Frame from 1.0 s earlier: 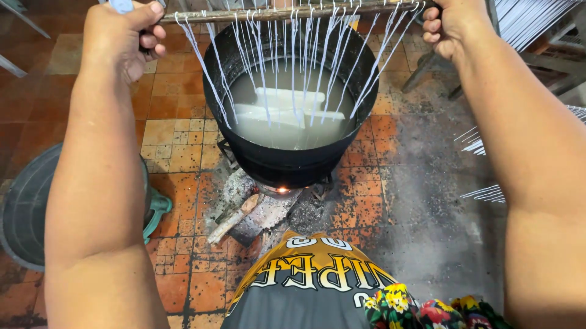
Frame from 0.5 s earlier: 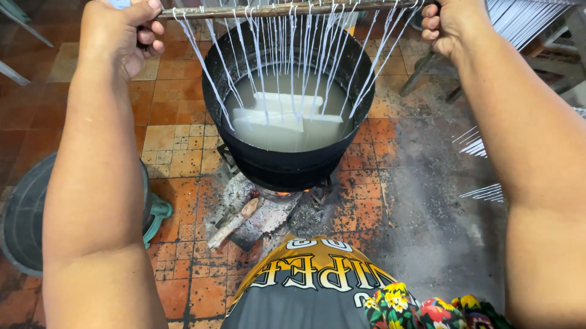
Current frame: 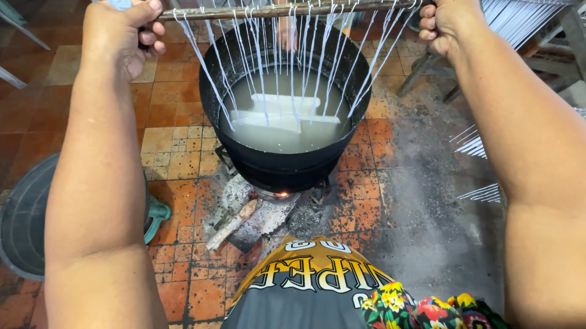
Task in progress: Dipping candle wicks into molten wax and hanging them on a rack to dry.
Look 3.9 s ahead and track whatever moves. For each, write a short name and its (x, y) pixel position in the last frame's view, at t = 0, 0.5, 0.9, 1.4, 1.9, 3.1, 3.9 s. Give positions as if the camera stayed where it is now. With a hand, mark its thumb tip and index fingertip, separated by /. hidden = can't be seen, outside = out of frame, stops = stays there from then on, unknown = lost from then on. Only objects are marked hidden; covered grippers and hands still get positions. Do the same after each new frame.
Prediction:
wooden rod with hanging white wicks: (291, 10) (292, 11) (294, 11) (293, 13) (291, 15) (291, 15) (318, 9)
light blue flat plastic strip: (119, 4) (122, 4) (125, 5) (125, 6) (124, 7) (126, 4) outside
left hand: (160, 4)/(155, 9) (162, 5)/(158, 12) (167, 7)/(161, 13) (167, 10)/(162, 15) (165, 13)/(161, 18) (167, 15)/(160, 19) outside
right hand: (433, 5)/(438, 2) (435, 2)/(436, 0) (438, 12)/outside (436, 8)/outside (427, 0)/(430, 2) outside (467, 3)/(473, 9)

